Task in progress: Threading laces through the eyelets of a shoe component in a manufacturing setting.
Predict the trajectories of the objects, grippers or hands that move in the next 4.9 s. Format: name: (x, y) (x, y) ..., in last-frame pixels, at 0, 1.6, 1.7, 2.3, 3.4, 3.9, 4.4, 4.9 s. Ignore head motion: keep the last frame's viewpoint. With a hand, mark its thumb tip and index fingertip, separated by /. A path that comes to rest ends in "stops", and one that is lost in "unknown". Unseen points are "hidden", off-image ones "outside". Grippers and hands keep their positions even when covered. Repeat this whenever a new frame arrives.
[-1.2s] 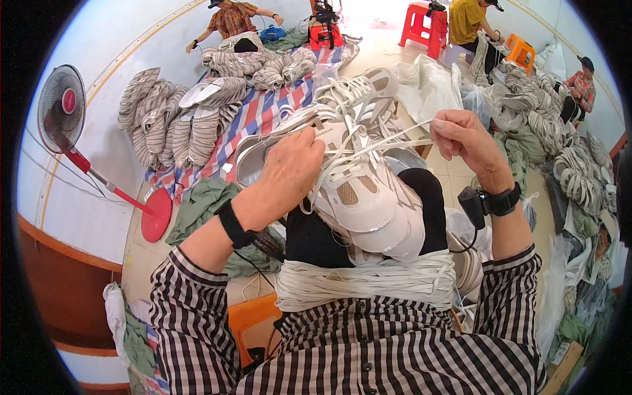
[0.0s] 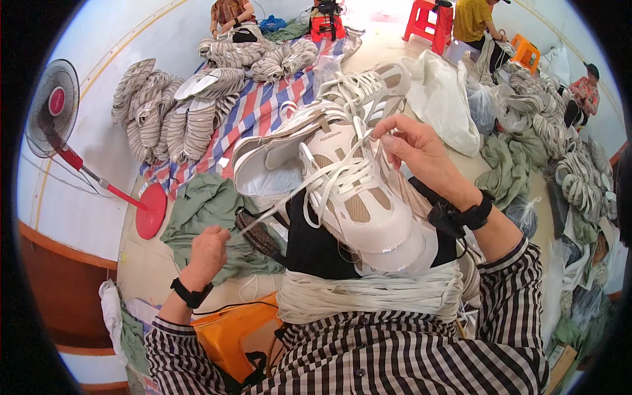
white flat shoelace: (344, 174) (344, 181) (345, 180) (355, 165) (350, 182) (342, 177) stops
left hand: (219, 242)/(225, 236) (319, 196)/(316, 190) (320, 197)/(316, 191) (329, 184)/(329, 186) (322, 188)/(325, 174) (306, 190)/(304, 174) (324, 174)/(319, 169) (309, 175)/(313, 169)
right hand: (385, 144)/(377, 142) (359, 161)/(356, 155) (360, 161)/(357, 154) (446, 89)/(443, 82) (496, 41)/(502, 41) (393, 112)/(386, 104) (360, 153)/(361, 150) (366, 142)/(363, 138)

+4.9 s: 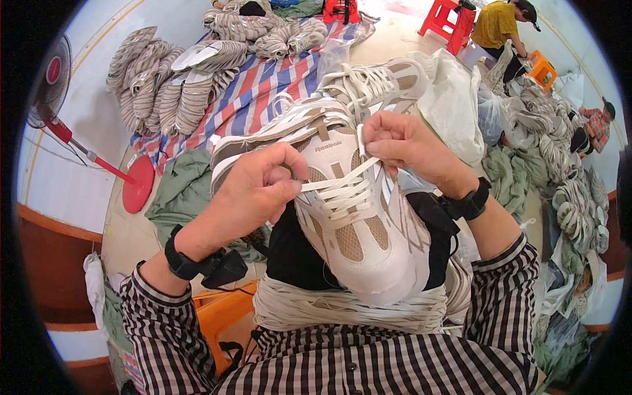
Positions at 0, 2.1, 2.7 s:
white flat shoelace: (342, 191) (332, 176) (339, 181)
white and beige sneaker upper: (357, 225) (349, 208) (349, 208)
left hand: (299, 187)/(304, 179) (108, 238)/(110, 241) (129, 211)/(131, 204)
right hand: (369, 152)/(366, 146) (556, 196)/(555, 193) (504, 160)/(502, 150)

